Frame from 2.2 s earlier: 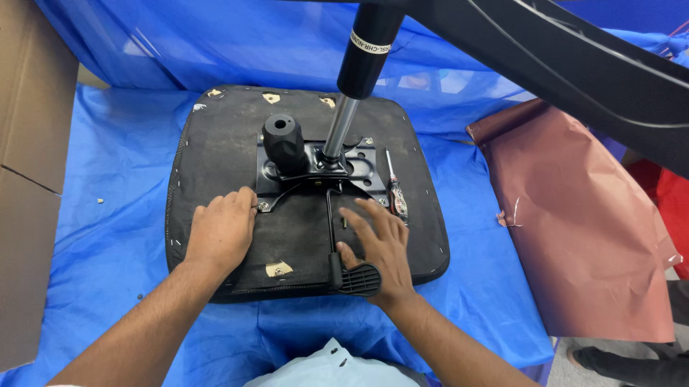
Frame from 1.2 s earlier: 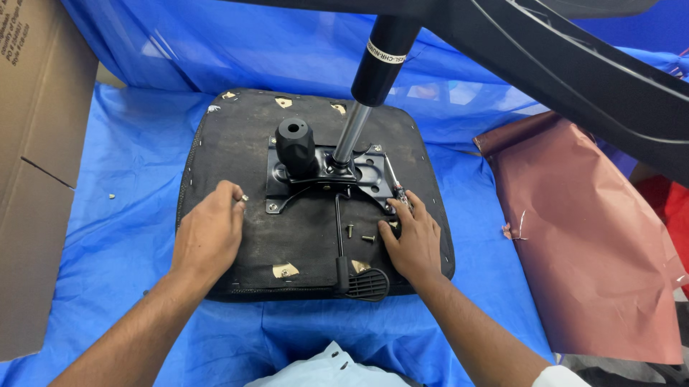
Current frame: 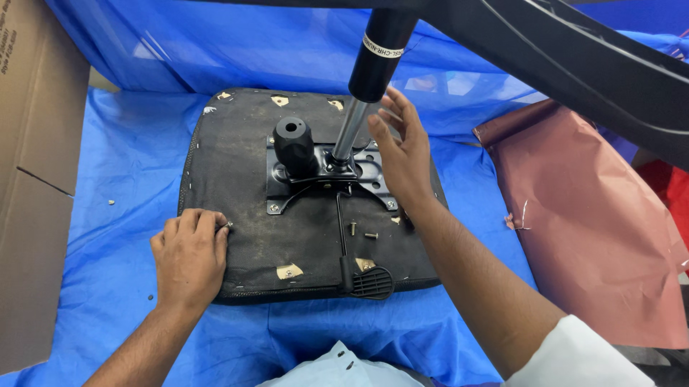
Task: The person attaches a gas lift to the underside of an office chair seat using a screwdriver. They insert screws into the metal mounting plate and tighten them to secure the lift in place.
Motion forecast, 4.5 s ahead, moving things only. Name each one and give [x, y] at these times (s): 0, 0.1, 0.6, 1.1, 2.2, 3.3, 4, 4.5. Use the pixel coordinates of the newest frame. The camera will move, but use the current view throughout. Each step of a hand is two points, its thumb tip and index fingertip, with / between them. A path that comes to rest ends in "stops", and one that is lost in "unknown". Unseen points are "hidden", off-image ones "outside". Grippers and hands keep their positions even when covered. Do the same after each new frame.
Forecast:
small metal screw: [229, 224] [230, 224] [230, 224] [228, 154] [213, 89] [216, 95] stops
left hand: [227, 230]/[222, 221] [227, 229]/[222, 222] [227, 229]/[223, 222] [226, 158]/[227, 136] [207, 89]/[209, 86] [207, 99]/[213, 96] [204, 103]/[214, 95] [223, 149]/[228, 131]
right hand: [373, 118]/[389, 91] [371, 96]/[386, 68] [360, 77]/[373, 61] [358, 75]/[381, 64] [351, 70]/[373, 61] [354, 72]/[375, 62] [351, 71]/[376, 55] [401, 184]/[407, 174]

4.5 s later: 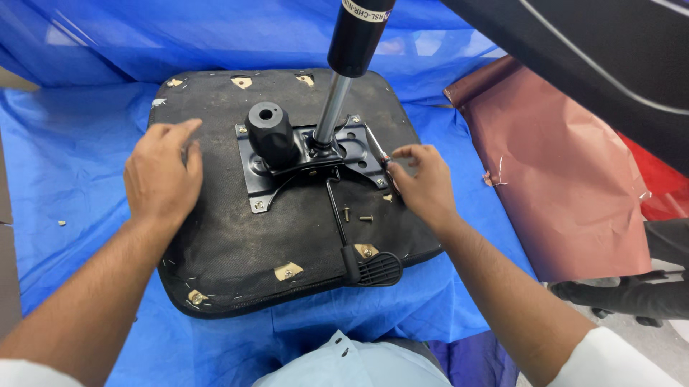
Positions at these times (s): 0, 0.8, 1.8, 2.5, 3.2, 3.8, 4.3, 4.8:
screwdriver with black and red handle: [385, 160] [404, 169] [275, 162] [189, 141] [128, 49] [130, 40] [141, 46] [151, 49]
left hand: [194, 145]/[198, 124] [229, 189]/[219, 154] [324, 247]/[263, 168] [191, 176]/[163, 157] [122, 29]/[103, 35] [125, 17]/[115, 31] [131, 23]/[119, 30] [152, 21]/[116, 15]
right hand: [393, 162]/[398, 152] [410, 182]/[415, 169] [305, 204]/[292, 195] [265, 175]/[253, 142] [270, 174]/[262, 106] [274, 173]/[259, 106] stops

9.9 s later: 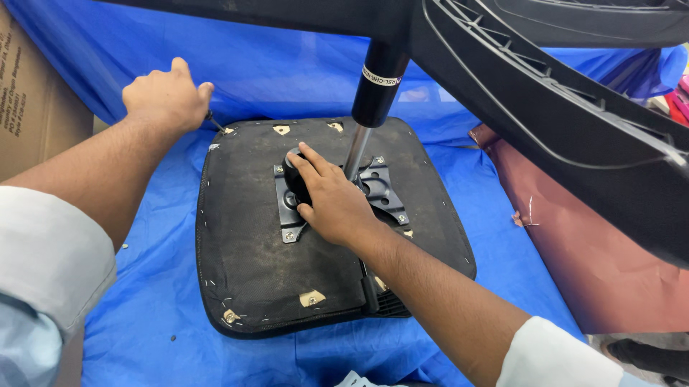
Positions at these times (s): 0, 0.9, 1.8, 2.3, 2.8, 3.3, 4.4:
left hand: [206, 87]/[174, 79] [211, 99]/[190, 80] [211, 97]/[189, 83] [213, 95]/[188, 79] [211, 90]/[184, 78] [215, 88]/[193, 75] [210, 78]/[185, 72]

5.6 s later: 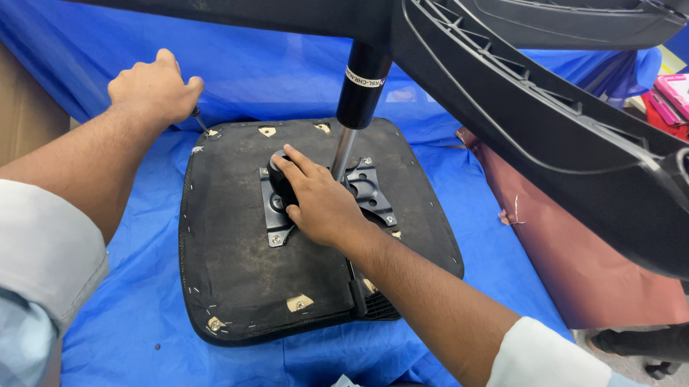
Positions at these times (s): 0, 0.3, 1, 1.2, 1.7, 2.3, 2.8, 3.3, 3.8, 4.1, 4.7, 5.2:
left hand: [193, 84]/[164, 74] [190, 93]/[174, 76] [189, 89]/[171, 73] [192, 94]/[174, 73] [190, 86]/[166, 74] [194, 96]/[176, 75] [192, 101]/[174, 76] [189, 103]/[168, 81] [194, 90]/[168, 75] [190, 96]/[171, 76] [192, 83]/[164, 70] [195, 87]/[172, 82]

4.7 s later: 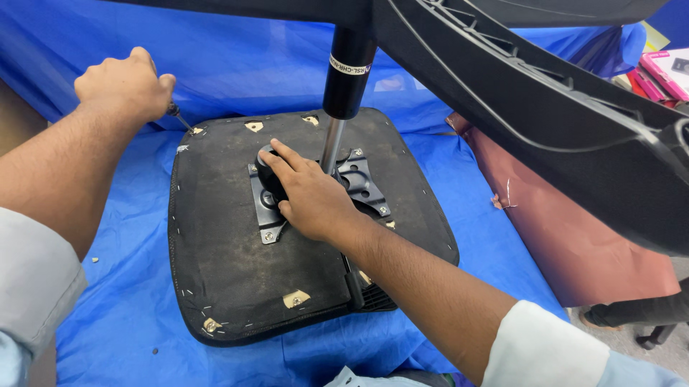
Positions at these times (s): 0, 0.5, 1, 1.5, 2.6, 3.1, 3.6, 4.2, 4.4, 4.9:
left hand: [171, 81]/[140, 67] [174, 84]/[150, 80] [166, 87]/[149, 74] [165, 92]/[152, 77] [170, 103]/[149, 76] [171, 103]/[150, 77] [169, 99]/[152, 83] [173, 78]/[139, 73] [171, 96]/[147, 76] [170, 96]/[152, 81]

